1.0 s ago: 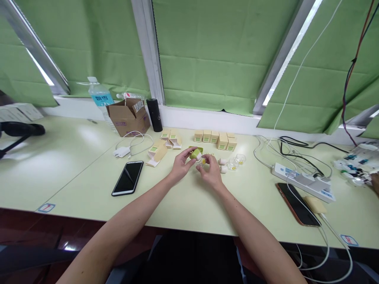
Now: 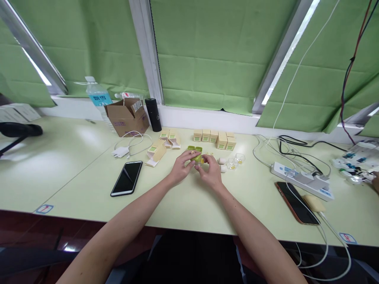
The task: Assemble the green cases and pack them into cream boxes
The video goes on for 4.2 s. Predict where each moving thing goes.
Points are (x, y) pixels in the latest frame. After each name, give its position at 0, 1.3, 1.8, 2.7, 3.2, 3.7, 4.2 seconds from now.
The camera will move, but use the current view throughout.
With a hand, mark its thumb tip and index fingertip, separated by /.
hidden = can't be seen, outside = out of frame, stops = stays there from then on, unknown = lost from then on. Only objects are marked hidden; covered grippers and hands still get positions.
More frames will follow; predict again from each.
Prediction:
green case with white insert: (198, 159) (198, 156) (198, 157) (197, 165) stops
clear plastic cover: (201, 163) (198, 160) (199, 161) (196, 170) hidden hidden hidden
cream box with green label: (157, 151) (157, 151) (157, 151) (161, 146) (196, 143) (202, 149) (203, 152)
left hand: (197, 161)/(201, 154) (198, 157)/(194, 153) (199, 160)/(196, 155) (160, 154)/(155, 139) (190, 155)/(190, 145) (195, 159)/(195, 147) (197, 161)/(199, 149)
right hand: (196, 165)/(200, 158) (201, 158)/(202, 150) (199, 161)/(201, 153) (196, 169)/(199, 155) (193, 168)/(192, 154) (200, 163)/(199, 150) (203, 162)/(203, 148)

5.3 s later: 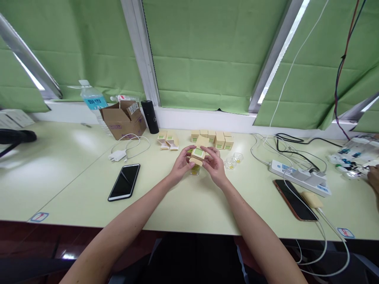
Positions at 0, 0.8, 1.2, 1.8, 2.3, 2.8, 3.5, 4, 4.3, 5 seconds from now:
cream box with green label: (200, 151) (197, 151) (199, 151) (199, 151) (199, 151) (195, 146) (188, 153) (185, 155) (186, 154) (190, 161)
left hand: (195, 162)/(195, 148) (192, 160)/(192, 151) (196, 160)/(194, 151) (196, 159)/(194, 153) (195, 160)/(194, 154) (194, 160)/(188, 151) (185, 156)/(185, 150) (188, 159)/(179, 145) (193, 159)/(183, 145) (185, 162)/(188, 159)
right hand: (201, 161)/(201, 148) (198, 165)/(199, 149) (197, 164)/(200, 148) (198, 164)/(199, 150) (198, 161)/(198, 151) (196, 169)/(191, 155) (201, 172)/(199, 164) (201, 172)/(200, 161) (201, 172)/(199, 162) (202, 171)/(201, 166)

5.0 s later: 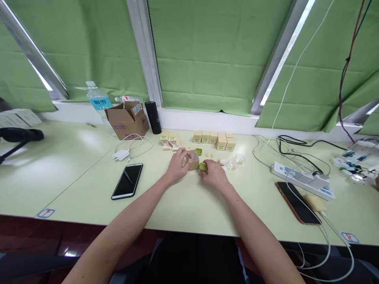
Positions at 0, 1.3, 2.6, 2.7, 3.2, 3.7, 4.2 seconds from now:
cream box with green label: (192, 161) (199, 169) stops
left hand: (187, 162)/(190, 159) (194, 165)/(199, 155) (196, 165)/(199, 155) (195, 163)/(198, 155) (197, 164)/(194, 156) (197, 164)/(197, 159) (194, 165)/(195, 163)
right hand: (203, 172)/(203, 166) (203, 169)/(201, 163) (208, 159)/(204, 157) (210, 160)/(208, 155) (203, 164)/(206, 156) (202, 165)/(202, 159) (205, 166)/(204, 166)

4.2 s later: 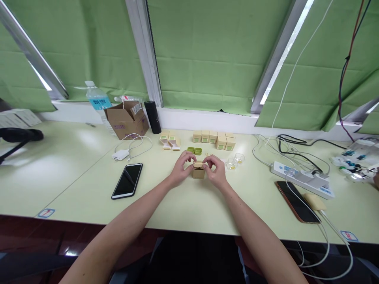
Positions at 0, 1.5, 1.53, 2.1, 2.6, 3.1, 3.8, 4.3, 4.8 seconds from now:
cream box with green label: (199, 170) (198, 170) (198, 170) (198, 169) (197, 167) (198, 162) (198, 158) (211, 140) (212, 142)
left hand: (194, 165)/(195, 163) (189, 169)/(195, 172) (189, 169)/(196, 171) (186, 165)/(192, 166) (185, 164)/(192, 159) (186, 163)/(190, 164) (194, 161)/(196, 150) (207, 144)/(208, 136) (205, 147)/(207, 140)
right hand: (205, 165)/(204, 165) (206, 169)/(205, 175) (206, 169)/(205, 175) (207, 168)/(205, 174) (201, 170)/(203, 179) (208, 165)/(205, 161) (197, 179)/(200, 182) stops

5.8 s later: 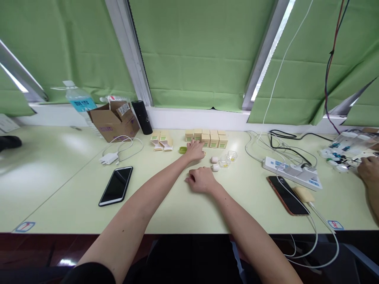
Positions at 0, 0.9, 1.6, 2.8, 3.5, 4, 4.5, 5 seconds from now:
green case: (183, 150) (183, 150) (181, 151) (186, 164) (190, 162) (186, 159) (189, 160) (190, 163)
small yellow piece: (204, 154) (204, 154) (204, 154) hidden (198, 160) (198, 157) (193, 161) (193, 162)
left hand: (202, 152)/(205, 146) (178, 160)/(181, 155) (179, 162)/(184, 164) (186, 169)/(186, 162) (190, 166)/(192, 154) (184, 160)/(190, 151) (186, 161)/(192, 155) (188, 163)/(194, 157)

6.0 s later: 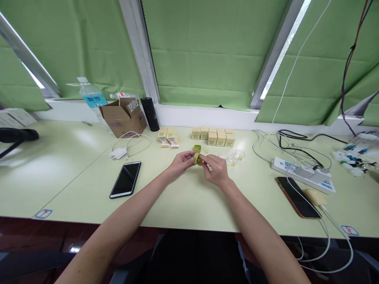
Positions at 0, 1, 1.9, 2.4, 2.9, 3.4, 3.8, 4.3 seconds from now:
right hand: (202, 161)/(197, 159) (199, 163)/(199, 154) (201, 162)/(200, 151) (200, 161)/(198, 153) (200, 162)/(194, 156) stops

